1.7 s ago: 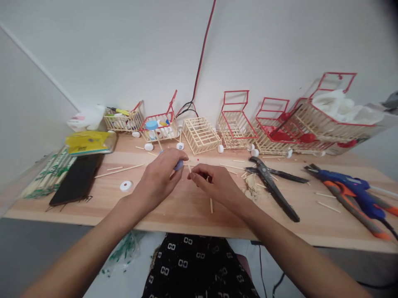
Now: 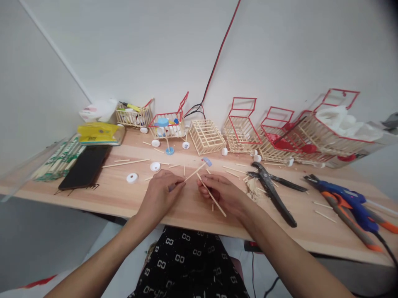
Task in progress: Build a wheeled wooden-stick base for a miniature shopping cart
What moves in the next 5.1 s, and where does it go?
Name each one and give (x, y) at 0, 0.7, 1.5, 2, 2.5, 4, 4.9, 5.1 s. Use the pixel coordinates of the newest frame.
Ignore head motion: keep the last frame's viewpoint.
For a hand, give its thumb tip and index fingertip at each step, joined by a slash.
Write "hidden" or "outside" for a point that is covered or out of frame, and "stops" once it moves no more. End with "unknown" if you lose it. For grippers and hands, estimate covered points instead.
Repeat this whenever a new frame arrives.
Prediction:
wooden axle with two lavender-blue wheels: (190, 175) (191, 171) (195, 167) (189, 169) (186, 169) (186, 170) (192, 157) (199, 149)
bent wooden stick: (211, 195) (214, 189) (211, 189) (204, 190) (204, 189) (207, 188) (208, 164) (214, 154)
left hand: (185, 183)/(187, 185) (185, 177)/(189, 180) (188, 173)/(191, 175) (181, 174)/(182, 181) (179, 174)/(179, 182) (181, 174)/(183, 181) (186, 161)/(188, 163) (192, 152)/(194, 155)
right hand: (202, 178)/(200, 187) (205, 172)/(201, 184) (204, 174)/(201, 184) (195, 176)/(193, 186) (195, 175)/(193, 185) (199, 174)/(194, 182) (206, 165)/(201, 169) (213, 156)/(207, 161)

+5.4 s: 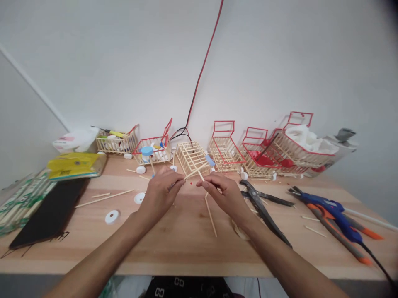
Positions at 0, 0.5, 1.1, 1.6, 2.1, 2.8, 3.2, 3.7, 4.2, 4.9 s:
wooden axle with two lavender-blue wheels: (190, 175) (191, 177) (188, 179) (188, 181) (191, 182) (192, 185) stops
bent wooden stick: (204, 180) (204, 179) (202, 183) (203, 185) (205, 186) (204, 186) (205, 186) (205, 187) (204, 184) (202, 188)
left hand: (184, 180)/(186, 183) (187, 183)/(189, 188) (183, 185)/(185, 188) (182, 185)/(185, 186) (185, 188)/(187, 190) (187, 191)/(190, 194) (186, 191)/(189, 195) (186, 191)/(188, 195) (187, 191)/(191, 192) (186, 191)/(188, 194)
right hand: (202, 182)/(197, 187) (204, 182)/(197, 187) (202, 186)/(198, 190) (203, 188)/(198, 190) (205, 187)/(197, 189) (204, 189)/(197, 192) (204, 188)/(197, 192) (206, 187)/(198, 194) (206, 184)/(200, 195) (203, 185)/(197, 193)

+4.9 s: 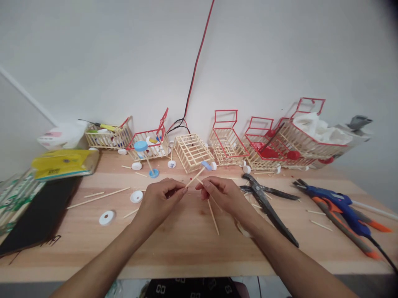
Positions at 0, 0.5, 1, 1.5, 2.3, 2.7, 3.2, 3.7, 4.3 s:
wooden axle with two lavender-blue wheels: (189, 183) (188, 182) (186, 180) (185, 183) (170, 206) (166, 216) (165, 216) (168, 216) (168, 216)
bent wooden stick: (203, 185) (201, 184) (201, 184) (197, 190) (175, 212) (170, 227) (178, 235) (184, 236) (185, 244)
right hand: (203, 182)/(197, 190) (200, 187)/(198, 195) (200, 187)/(199, 195) (199, 193)/(195, 195) (183, 216)/(185, 219) (181, 231)/(179, 233) (185, 231)/(184, 228) (203, 245)/(207, 248) (200, 255)/(195, 249)

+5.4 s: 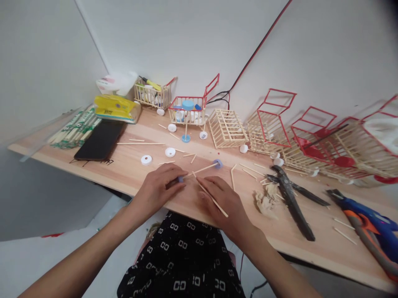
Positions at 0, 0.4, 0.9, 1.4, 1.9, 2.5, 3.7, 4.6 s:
wooden axle with two lavender-blue wheels: (200, 171) (200, 171) (201, 171) (202, 171) (202, 171) (202, 171) (202, 171) (208, 173)
left hand: (184, 183)/(190, 175) (184, 183)/(191, 175) (184, 184)/(193, 175) (188, 185)/(197, 179) (187, 187)/(198, 180) (188, 186)/(197, 178) (187, 187)/(196, 179) (178, 173)/(182, 162)
right hand: (203, 194)/(197, 180) (203, 195)/(196, 181) (201, 196)/(195, 181) (201, 197)/(194, 182) (201, 198)/(195, 182) (201, 198)/(196, 182) (202, 217)/(202, 191) (244, 185)/(245, 188)

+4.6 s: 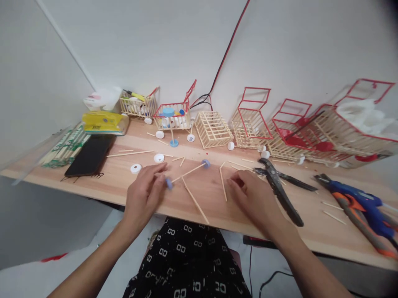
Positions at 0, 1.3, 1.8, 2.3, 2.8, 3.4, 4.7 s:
bent wooden stick: (195, 201) (193, 199) (186, 203) (190, 200) (194, 199) (192, 196) (196, 195)
bent wooden stick: (223, 182) (207, 195) (217, 176) (217, 179) (215, 182) (211, 183) (214, 186)
left hand: (163, 178)/(168, 166) (199, 183)/(203, 179) (176, 219)/(187, 209) (190, 223)/(201, 217) (197, 220)/(209, 213) (199, 217)/(210, 210) (178, 205)/(192, 191)
right hand: (230, 182)/(232, 184) (216, 200)/(216, 205) (231, 187)/(229, 189) (230, 189)/(229, 190) (228, 190)/(225, 189) (228, 189)/(224, 184) (214, 214)/(207, 211)

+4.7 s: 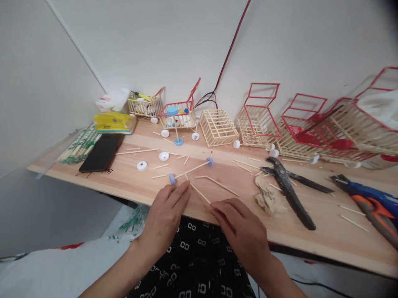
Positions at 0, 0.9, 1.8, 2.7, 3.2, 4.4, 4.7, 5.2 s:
bent wooden stick: (217, 184) (217, 184) (217, 184) (209, 179) (209, 182) (240, 180) stops
right hand: (216, 211)/(210, 209) (213, 213)/(208, 212) (226, 205)/(222, 201) (223, 189)/(224, 194) (223, 191)/(226, 198) (249, 186)/(253, 193) (227, 202)/(230, 206) (213, 212)/(216, 220)

